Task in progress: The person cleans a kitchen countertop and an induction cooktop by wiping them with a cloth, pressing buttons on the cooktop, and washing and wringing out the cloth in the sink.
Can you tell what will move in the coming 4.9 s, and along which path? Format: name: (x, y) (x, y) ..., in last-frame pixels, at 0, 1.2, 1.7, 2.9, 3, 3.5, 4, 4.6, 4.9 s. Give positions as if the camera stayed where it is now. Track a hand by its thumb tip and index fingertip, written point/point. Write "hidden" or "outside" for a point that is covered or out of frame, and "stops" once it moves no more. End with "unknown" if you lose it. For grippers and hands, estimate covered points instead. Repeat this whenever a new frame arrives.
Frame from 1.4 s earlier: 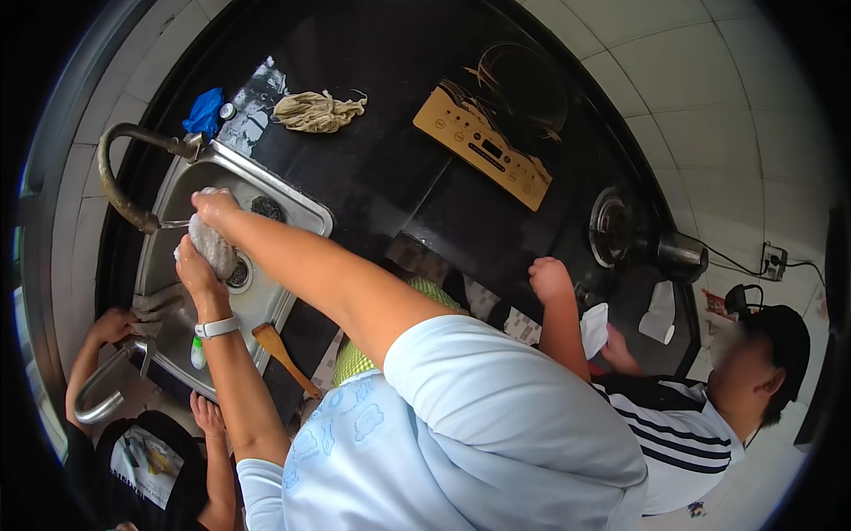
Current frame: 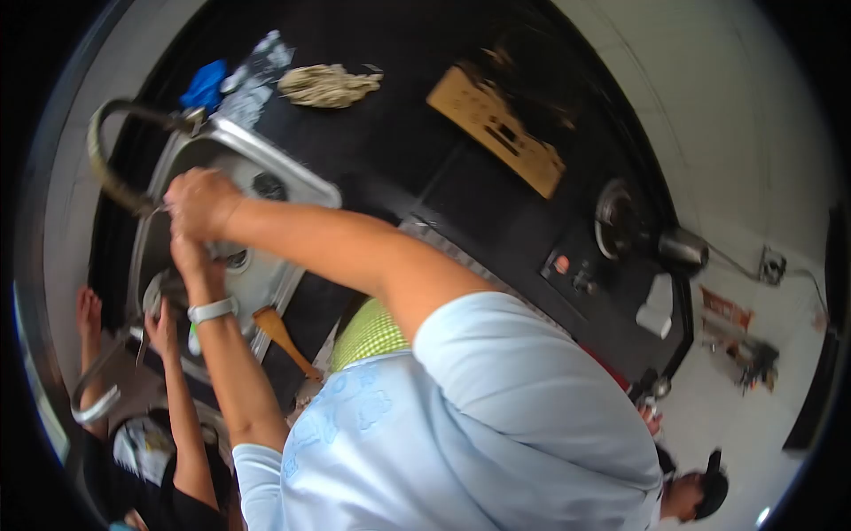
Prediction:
white cleaning cloth: hidden (223, 222) (196, 226) (212, 225) (207, 226) (175, 257) (199, 261) (189, 266) (215, 293)
left hand: (174, 220)/(182, 208) (194, 225)/(219, 205) (183, 219)/(194, 211) (183, 210)/(201, 204) (177, 221)/(201, 213) (147, 273)/(169, 225) (200, 244)/(204, 236) (222, 251)/(215, 249) (234, 296)/(199, 291)
right hand: (169, 223)/(170, 209) (183, 185)/(188, 197) (184, 257)/(190, 249) (189, 242)/(178, 216) (178, 197)/(174, 179) (156, 203)/(155, 220) (164, 242)/(160, 252) (181, 263)/(178, 255) (186, 262)/(193, 255)

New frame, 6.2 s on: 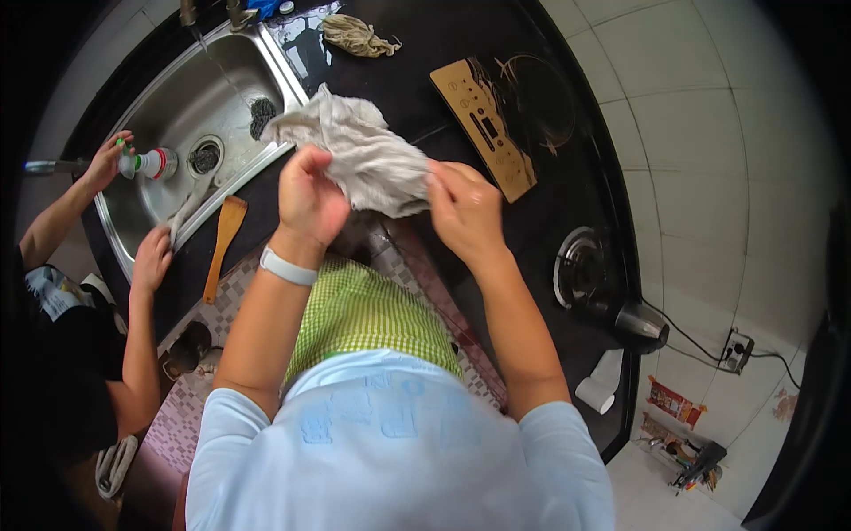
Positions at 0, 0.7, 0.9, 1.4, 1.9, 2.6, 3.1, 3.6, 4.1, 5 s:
white cleaning cloth: (362, 155) (591, 46) outside (483, 2) outside (366, 48) (473, 12) (414, 17) (441, 182) (545, 174)
crumpled beige rag: (356, 36) (356, 36) (356, 36) (358, 48) (359, 50) outside outside outside stops
left hand: (323, 145)/(351, 121) (351, 36)/(363, 13) (343, 30)/(371, 6) (352, 38)/(367, 18) (348, 38)/(363, 20) outside outside outside (427, 63)/(423, 59) (463, 55)/(459, 58)
right hand: (430, 175)/(429, 162) (647, 48)/(617, 16) outside outside outside (342, 73)/(336, 59) outside (398, 23)/(399, 9) (446, 201)/(440, 187) (554, 164)/(547, 161)

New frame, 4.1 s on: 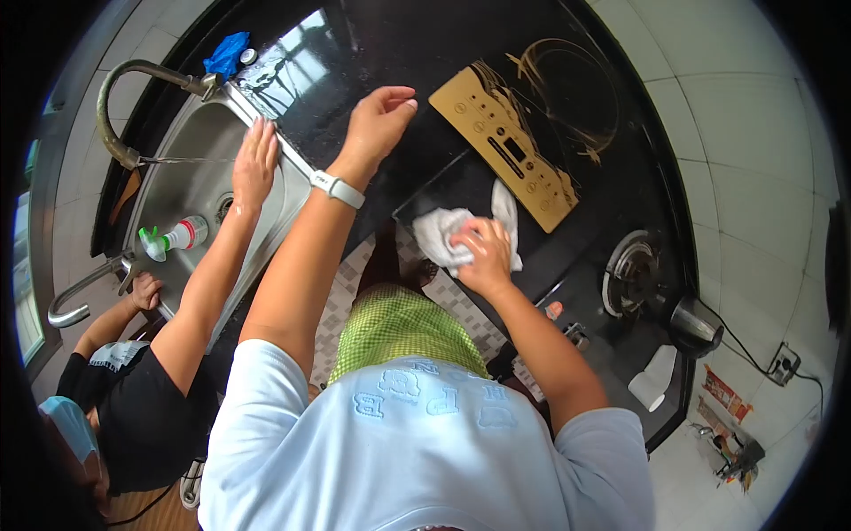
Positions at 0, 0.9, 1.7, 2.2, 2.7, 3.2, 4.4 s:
white cleaning cloth: (460, 234) (588, 201) (543, 219) outside (557, 53) (592, 60) outside
black and gold induction cooktop: (537, 117) (545, 114) (455, 127) (452, 119) stops
left hand: (415, 100)/(412, 91) (463, 72)/(462, 73) (338, 91)/(339, 89) (327, 158)/(327, 158) (369, 174)/(378, 189) (385, 198)/(392, 211) (389, 208)/(399, 215)
right hand: (468, 253)/(458, 242) (598, 188)/(590, 182) (567, 217)/(560, 194) outside (581, 80)/(561, 74) (615, 63)/(604, 52) outside

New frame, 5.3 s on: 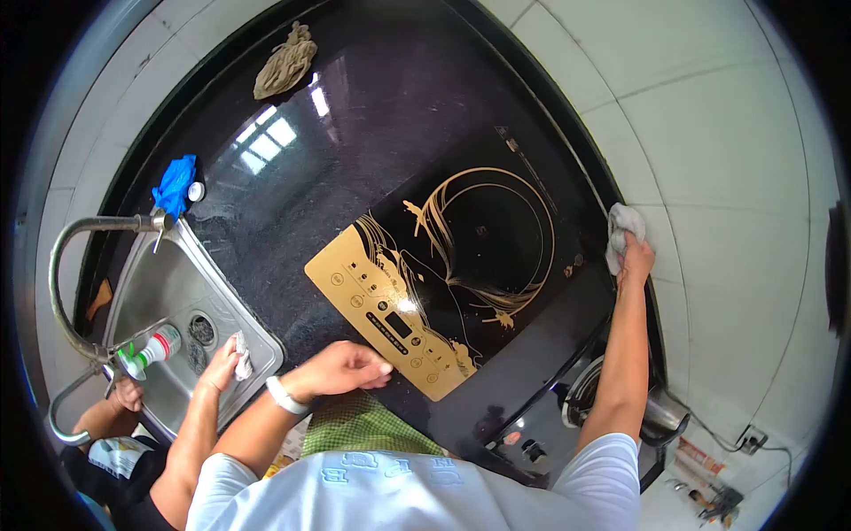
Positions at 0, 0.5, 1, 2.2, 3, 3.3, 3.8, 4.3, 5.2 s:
white cleaning cloth: (622, 235) (479, 36) (581, 168) outside (419, 9) (404, 41) (285, 189) (307, 345) (509, 386)
left hand: (381, 361)/(385, 368) (336, 161)/(322, 101) (331, 168)/(319, 103) (323, 136)/(321, 100) (327, 161)/(321, 94) (328, 168)/(320, 95) (214, 290)/(198, 271) (257, 453)/(248, 441) (288, 412)/(288, 396)
right hand: (625, 226)/(625, 225) (483, 32)/(493, 22) (588, 177)/(597, 160) outside outside (401, 44)/(413, 23) (264, 210)/(272, 178) (301, 357)/(297, 327) (511, 398)/(546, 380)

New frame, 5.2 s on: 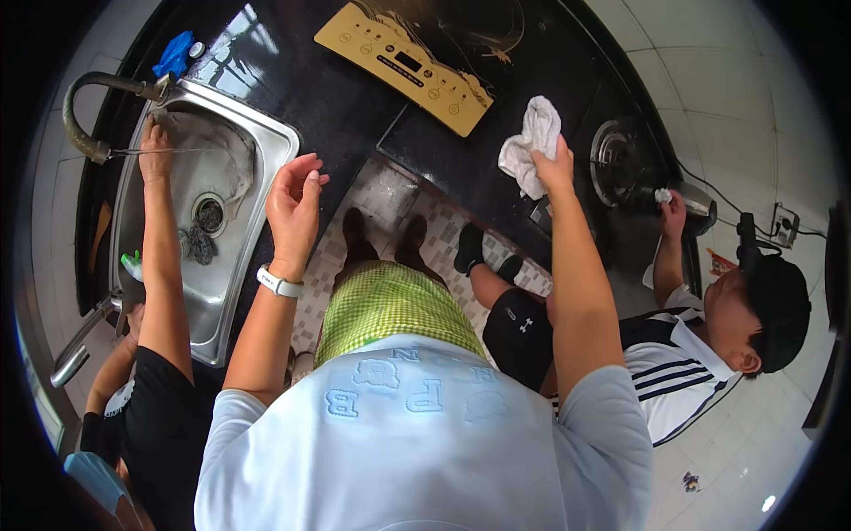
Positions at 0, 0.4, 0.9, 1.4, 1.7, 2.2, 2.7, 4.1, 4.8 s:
white cleaning cloth: (531, 146) (433, 194) (449, 221) (524, 165) (507, 143) (564, 59) (547, 121) (429, 186) (451, 188)
left hand: (314, 170)/(313, 154) (361, 201)/(360, 189) (421, 192)/(428, 180) (504, 187)/(504, 173) (427, 154)/(427, 145) (402, 140)/(403, 134) (403, 188)/(405, 182) (376, 261)/(378, 252) (366, 220)/(369, 209)
right hand: (538, 153)/(562, 134) (440, 205)/(462, 183) (478, 214)/(470, 205) (572, 165)/(599, 161) (487, 129)/(518, 110) (542, 41)/(553, 29) (564, 101)/(576, 105) (428, 187)/(446, 171) (501, 170)/(463, 148)

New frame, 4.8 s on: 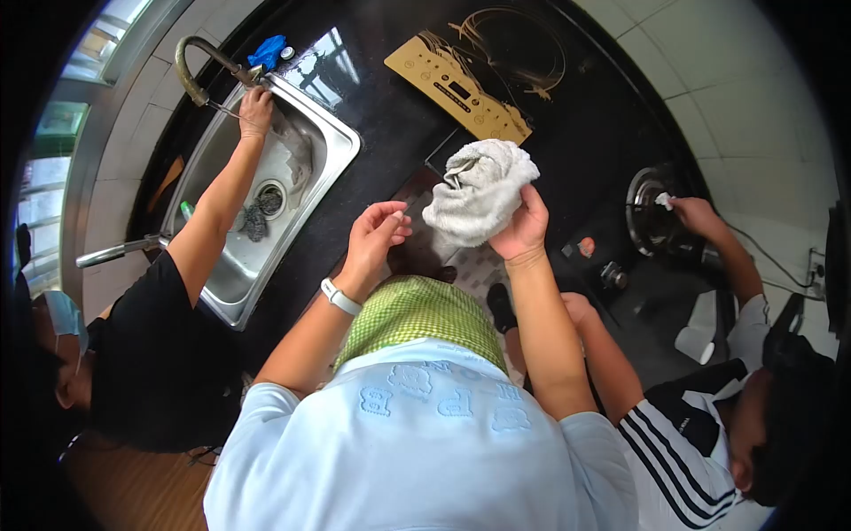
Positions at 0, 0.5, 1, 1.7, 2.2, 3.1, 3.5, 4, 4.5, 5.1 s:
white cleaning cloth: (479, 192) (413, 157) (291, 216) (158, 236) (159, 216) (248, 197) (220, 268) (252, 237) (307, 168) (262, 240)
left hand: (400, 210)/(405, 203) (327, 198)/(364, 194) (261, 232)/(272, 215) (228, 280)/(235, 265) (240, 268)/(205, 255) (278, 265)/(260, 204) (206, 250)/(222, 210) (210, 240)/(233, 202) (264, 209)/(267, 167) (259, 276)/(265, 240)
right hand: (525, 179)/(493, 158) (467, 117)/(416, 99) (274, 164)/(298, 184) (105, 184)/(133, 185) (117, 161)/(132, 169) (166, 167)/(172, 121) (210, 297)/(195, 272) (289, 240)/(269, 190) (340, 170)/(321, 119) (271, 224)/(266, 196)

